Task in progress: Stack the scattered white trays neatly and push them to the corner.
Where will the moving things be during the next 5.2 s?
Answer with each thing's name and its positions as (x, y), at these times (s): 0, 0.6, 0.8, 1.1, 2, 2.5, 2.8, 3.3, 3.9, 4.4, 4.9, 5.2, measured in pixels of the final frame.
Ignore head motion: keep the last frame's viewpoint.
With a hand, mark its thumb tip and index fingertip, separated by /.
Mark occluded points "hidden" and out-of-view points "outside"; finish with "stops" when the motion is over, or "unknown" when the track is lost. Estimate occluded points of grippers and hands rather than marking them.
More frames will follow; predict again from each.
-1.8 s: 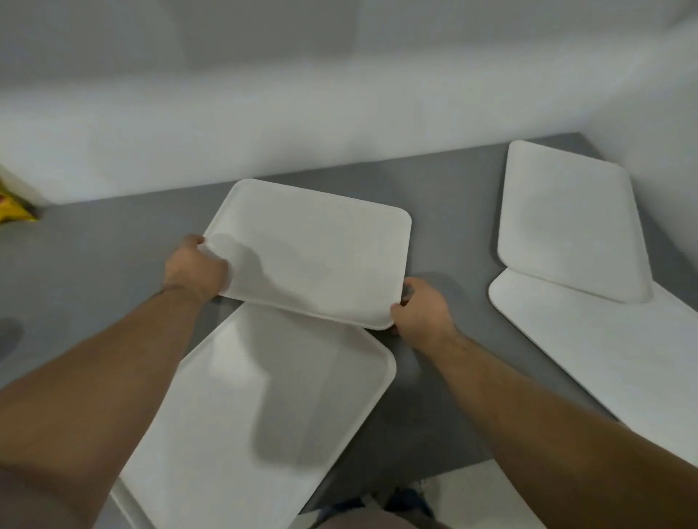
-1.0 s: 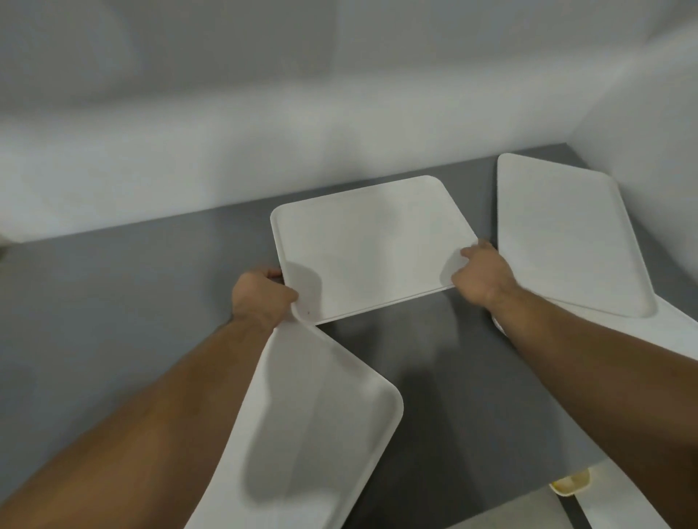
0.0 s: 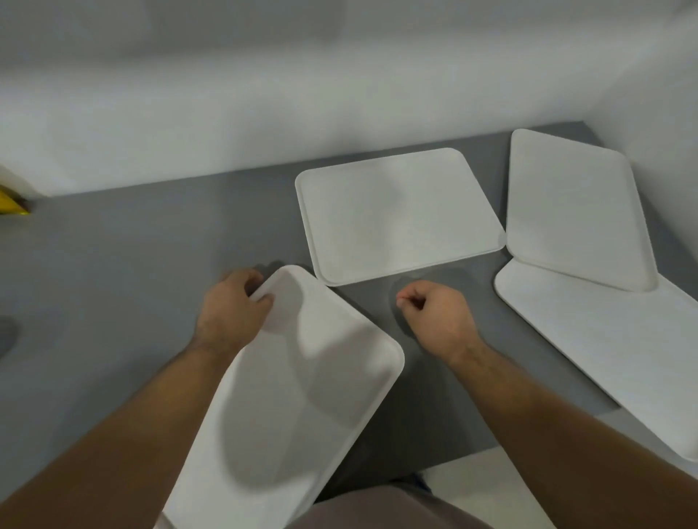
white rectangular tray: (284, 398) (264, 409) (263, 415) (261, 417) (390, 208) (393, 220) (387, 241) (388, 258) (414, 245) stops
white rectangular tray: (576, 207) (576, 207) (576, 207) (576, 207) (576, 207) (576, 207) (576, 207) (576, 207) (576, 207) (577, 210) (590, 206) (524, 240)
left hand: (269, 297)/(264, 291) (192, 471)/(143, 458) outside/(164, 525) outside/(138, 520) (308, 228)/(310, 225) (305, 244)/(308, 235) (296, 266)/(295, 254) (322, 281)/(311, 248) (516, 252)/(504, 223) (520, 244)/(514, 238) (514, 208)/(539, 200) (448, 187)/(453, 183)
right hand: (405, 301)/(401, 304) (371, 340)/(369, 319) (374, 345)/(369, 336) (394, 332)/(371, 318) (490, 231)/(490, 218) (486, 244)/(492, 222) (491, 261)/(494, 236) (496, 304)/(494, 285) (643, 300)/(652, 289) (696, 284)/outside outside (651, 178)/(664, 159)

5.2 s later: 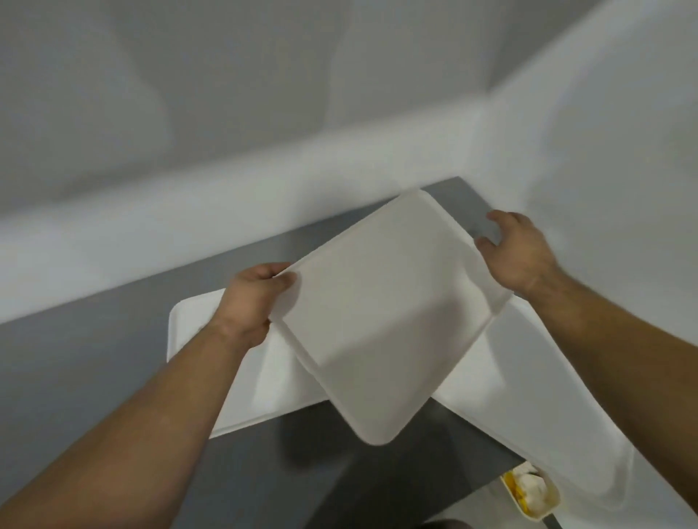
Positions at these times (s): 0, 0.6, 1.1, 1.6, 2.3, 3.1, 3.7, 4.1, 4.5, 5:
white rectangular tray: (390, 309) (261, 318) (265, 351) (263, 350) (257, 348) (257, 348) (257, 348) (257, 348) (257, 348) hidden
white rectangular tray: (534, 398) (534, 398) (534, 398) (534, 398) (534, 398) (544, 367) (430, 315) (277, 332) (256, 344) (260, 348)
left hand: (293, 279)/(302, 273) (150, 351)/(169, 342) (165, 370)/(175, 359) (166, 372)/(166, 372) (325, 349)/(323, 335) (422, 336)/(408, 317) (304, 303)/(311, 304) (168, 366)/(174, 375) (168, 377)/(162, 395) (172, 374)/(170, 360)
right hand: (480, 237)/(492, 217) (377, 303)/(376, 298) (374, 334)/(370, 320) (376, 321)/(370, 302) (557, 394)/(549, 399) (685, 427)/(668, 435) (557, 323)/(561, 314) (382, 321)/(378, 299) (359, 329)/(369, 304) (357, 342)/(373, 307)

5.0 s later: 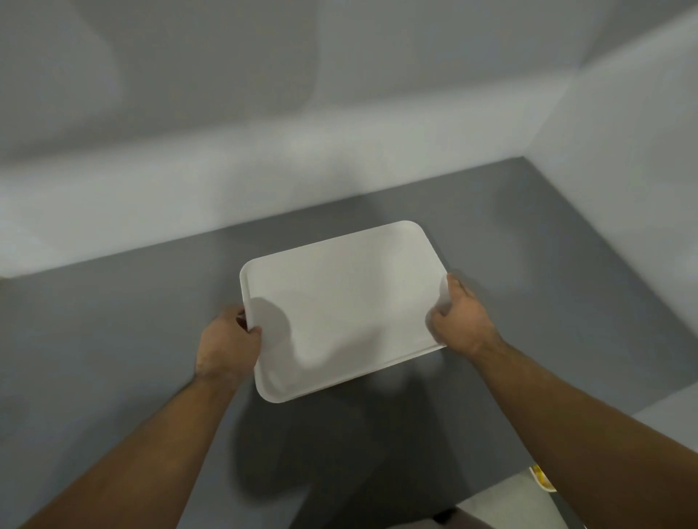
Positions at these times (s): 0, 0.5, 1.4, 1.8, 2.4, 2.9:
white rectangular tray: (347, 309) (350, 305) (462, 267) (502, 237) (511, 203) (511, 196)
left hand: (255, 328)/(249, 315) (306, 408)/(276, 325) (433, 345)/(409, 296) (469, 301)/(454, 266) (487, 261)/(468, 229) (493, 254)/(473, 228)
right hand: (438, 310)/(451, 278) (419, 364)/(437, 298) (536, 312)/(543, 285) (573, 281)/(563, 266) (569, 244)/(561, 232) (571, 237)/(562, 223)

